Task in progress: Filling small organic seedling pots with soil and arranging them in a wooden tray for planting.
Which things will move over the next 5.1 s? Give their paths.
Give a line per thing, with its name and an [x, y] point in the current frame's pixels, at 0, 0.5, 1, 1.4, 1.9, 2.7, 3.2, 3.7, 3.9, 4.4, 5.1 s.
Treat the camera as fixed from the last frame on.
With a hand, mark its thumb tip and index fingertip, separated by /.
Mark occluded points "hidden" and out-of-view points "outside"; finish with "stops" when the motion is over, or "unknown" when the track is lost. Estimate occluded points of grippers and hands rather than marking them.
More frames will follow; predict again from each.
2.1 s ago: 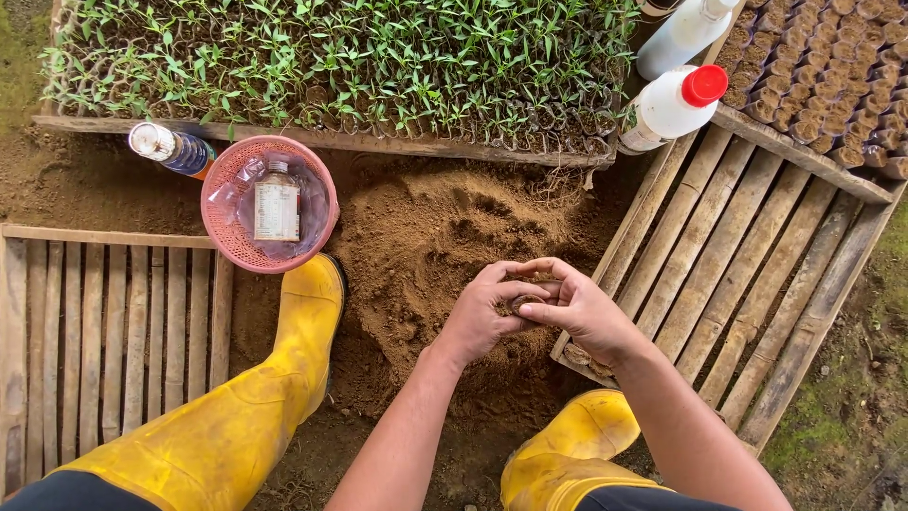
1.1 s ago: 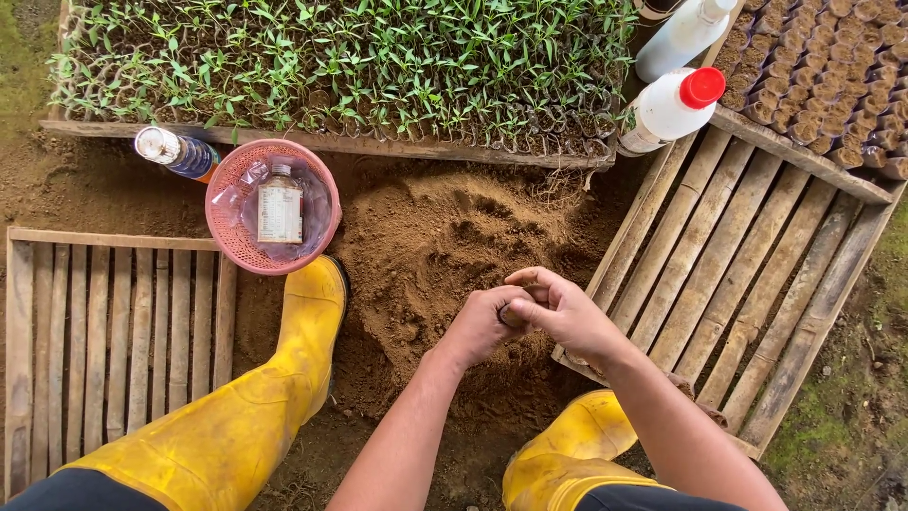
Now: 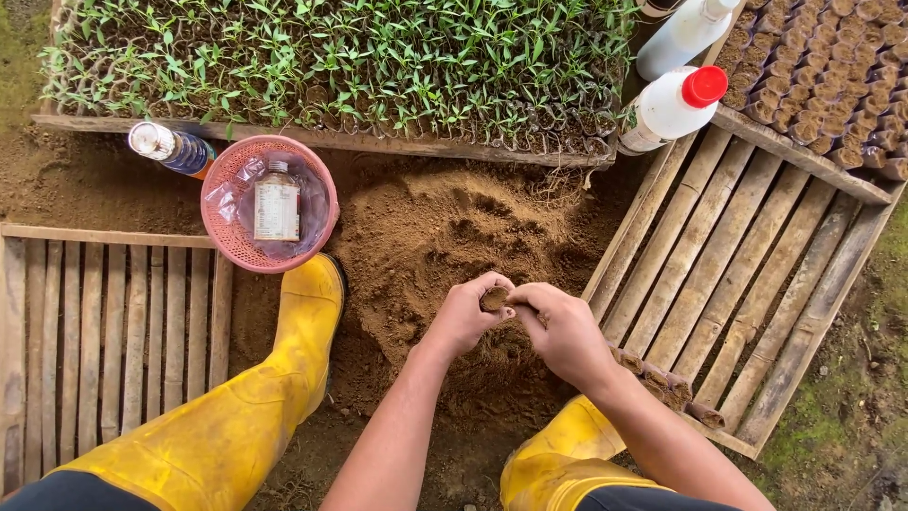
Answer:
left hand: [509, 318]/[517, 297] [515, 324]/[524, 298] [521, 328]/[532, 302] [520, 334]/[536, 306] [515, 312]/[516, 286] [514, 328]/[527, 299] [526, 331]/[538, 306] [505, 318]/[512, 295] [503, 311]/[508, 286] [497, 315]/[508, 292] [512, 332]/[526, 310]
right hand: [519, 310]/[505, 305] [513, 300]/[517, 283] [512, 301]/[518, 276] [502, 312]/[507, 280] [510, 333]/[500, 328] [524, 314]/[498, 303] [501, 307]/[501, 281] [524, 298]/[517, 293] [498, 345]/[492, 325] [519, 310]/[507, 305] [525, 311]/[521, 316]

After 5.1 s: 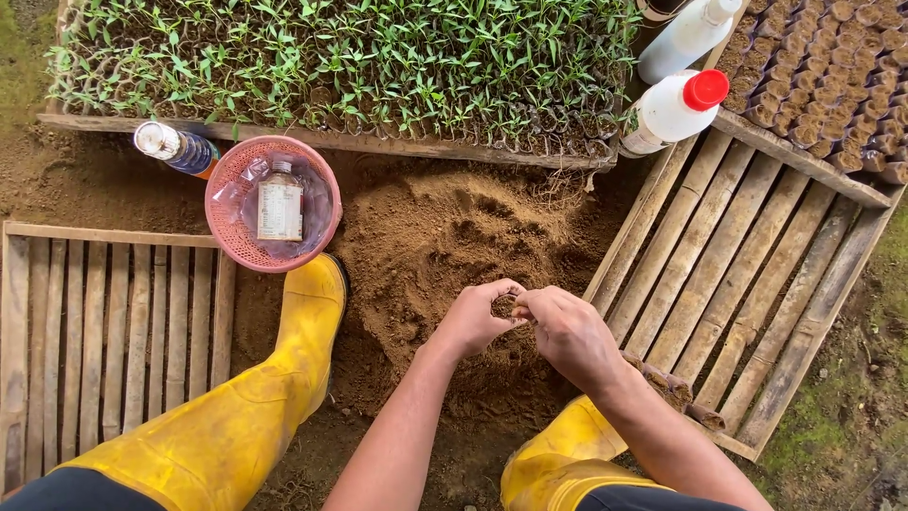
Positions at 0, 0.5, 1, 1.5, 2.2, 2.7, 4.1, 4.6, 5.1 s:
small soil-filled plastic seedling pot: [502, 305] [506, 305] [504, 306] [513, 311] [515, 309] [520, 318] [522, 317] [528, 297] [529, 299]
left hand: [514, 332]/[527, 310] [515, 330]/[530, 311] [510, 333]/[527, 298] [519, 334]/[534, 314] [524, 337]/[537, 312] [541, 338]/[550, 299] [551, 334]/[553, 316] [549, 311]/[544, 285] [538, 307]/[536, 285]
right hand: [526, 311]/[523, 316] [523, 312]/[524, 314] [517, 308]/[499, 290] [511, 314]/[512, 286] [514, 323]/[515, 281] [512, 320]/[515, 279] [513, 313]/[515, 271] [526, 300]/[527, 261] [530, 288]/[525, 262]

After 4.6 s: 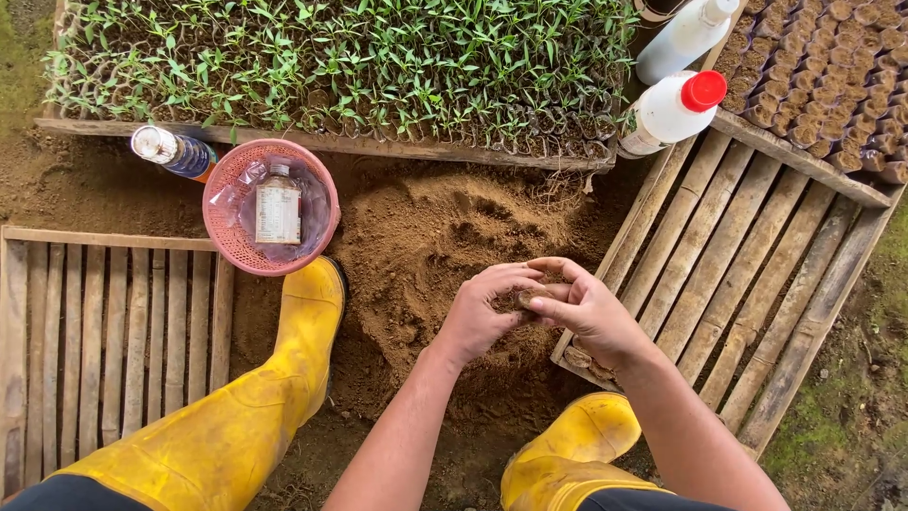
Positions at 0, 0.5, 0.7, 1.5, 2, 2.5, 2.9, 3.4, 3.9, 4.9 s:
small soil-filled plastic seedling pot: [526, 299] [527, 302] [522, 294] [536, 298] [590, 302] [713, 347] [769, 399] [768, 428] [764, 418] [755, 413]
left hand: [547, 313]/[542, 288] [537, 310]/[534, 288] [531, 303]/[528, 280] [539, 305]/[542, 286] [547, 320]/[550, 296] [643, 318]/[658, 302] [742, 358]/[739, 359] [734, 398]/[744, 392] [734, 402]/[745, 397] [728, 409]/[745, 394]
right hand: [524, 302]/[525, 263] [528, 290]/[523, 265] [558, 273]/[544, 267] [556, 300]/[552, 299] [602, 302]/[597, 299] [711, 344]/[706, 341] [773, 402]/[768, 400] [766, 431]/[763, 433] [760, 419]/[757, 420] [761, 417]/[755, 409]

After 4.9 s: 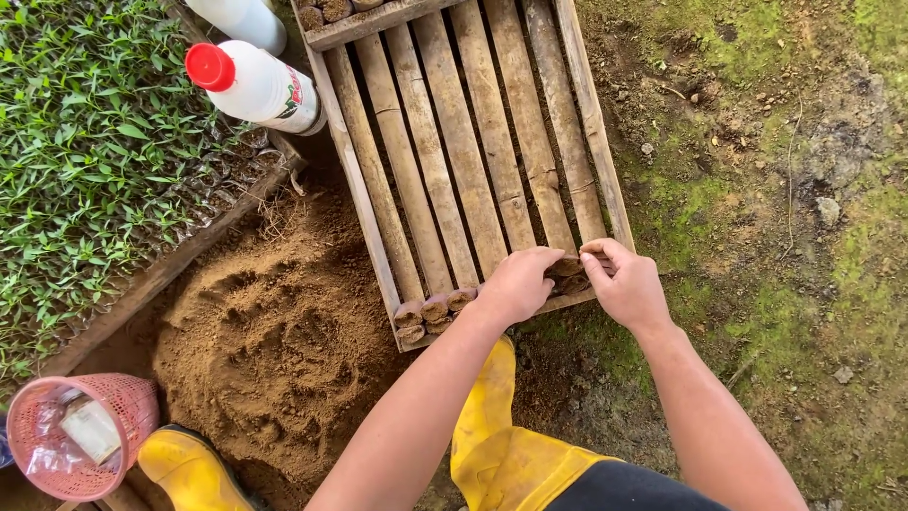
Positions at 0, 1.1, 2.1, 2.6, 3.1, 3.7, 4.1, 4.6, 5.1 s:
small soil-filled plastic seedling pot: [565, 267] [568, 269] [568, 269] [434, 351] outside stops
left hand: [548, 280]/[563, 248] [550, 296]/[563, 260] [542, 276]/[550, 246] [442, 273]/[440, 268] [113, 423]/[113, 422] [76, 435]/[83, 426] [142, 412]/[140, 416] [63, 416]/[67, 427] [51, 421]/[57, 411]
right hand: [589, 257]/[583, 252] [584, 261]/[576, 256] [589, 255]/[585, 249] [448, 252]/[439, 251] [65, 411]/[81, 402] [33, 454]/[36, 448] [56, 431]/[62, 429] [60, 433]/[72, 429] [65, 421]/[35, 402]

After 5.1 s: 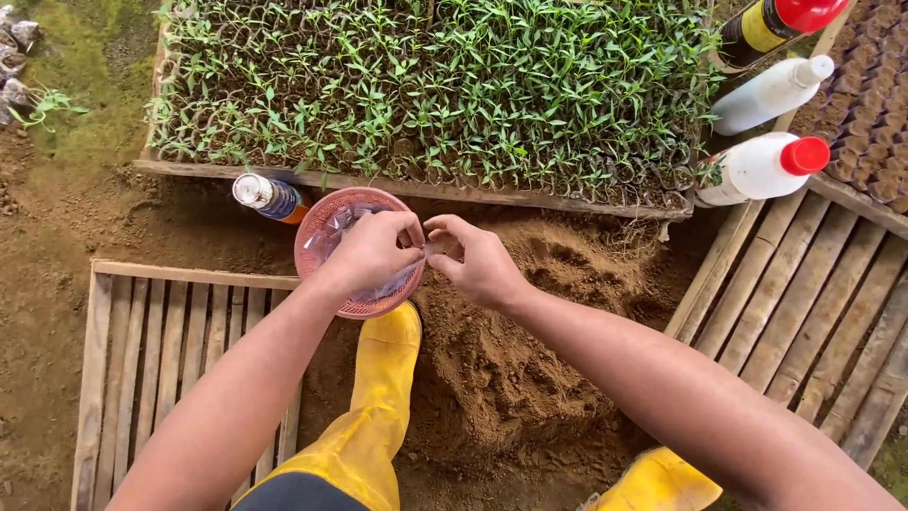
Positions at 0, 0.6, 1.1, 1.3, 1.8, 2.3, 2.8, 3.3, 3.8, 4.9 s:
small clear plastic seedling sleeve: [424, 251] [433, 250] [488, 266] [543, 318] [635, 402] [618, 376] [609, 366] [596, 369] [563, 353] [569, 363]
left hand: [420, 252]/[422, 246] [408, 252]/[415, 247] [407, 234]/[405, 230] [515, 290]/[511, 287] [626, 431]/[617, 408] [602, 371]/[608, 372] [612, 362]/[602, 357] [602, 365]/[599, 366] [546, 359]/[560, 360] [535, 368]/[545, 364]
right hand: [432, 263]/[424, 229] [453, 249]/[452, 249] [506, 272]/[504, 272] [569, 327]/[565, 323] [652, 402]/[649, 397] [628, 382]/[625, 371] [604, 381]/[601, 371] [594, 377]/[589, 371] [570, 377]/[551, 369] [597, 385]/[577, 356]

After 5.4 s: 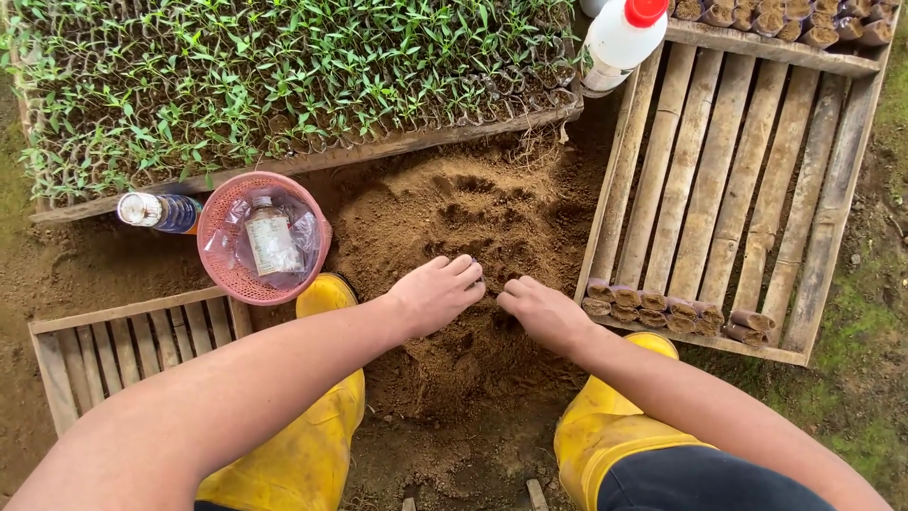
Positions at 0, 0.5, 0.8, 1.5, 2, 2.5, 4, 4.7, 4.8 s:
small clear plastic seedling sleeve: [481, 284] [488, 283] [484, 286] [488, 283] [504, 294] [500, 274] [492, 279] [482, 282] [481, 282]
left hand: [457, 296]/[479, 287] [459, 302]/[474, 296] [461, 300]/[480, 290] [465, 304]/[478, 296] [482, 313]/[492, 308] [482, 235]/[484, 246] [485, 224]/[517, 272] [463, 216]/[504, 263] [463, 216]/[502, 265]
right hand: [518, 311]/[509, 304] [501, 289]/[484, 274] [505, 318]/[496, 298] [501, 290]/[486, 277] [506, 294]/[485, 276] [524, 278]/[495, 251] [495, 293]/[501, 278] [519, 306]/[511, 307] [519, 298]/[508, 298]

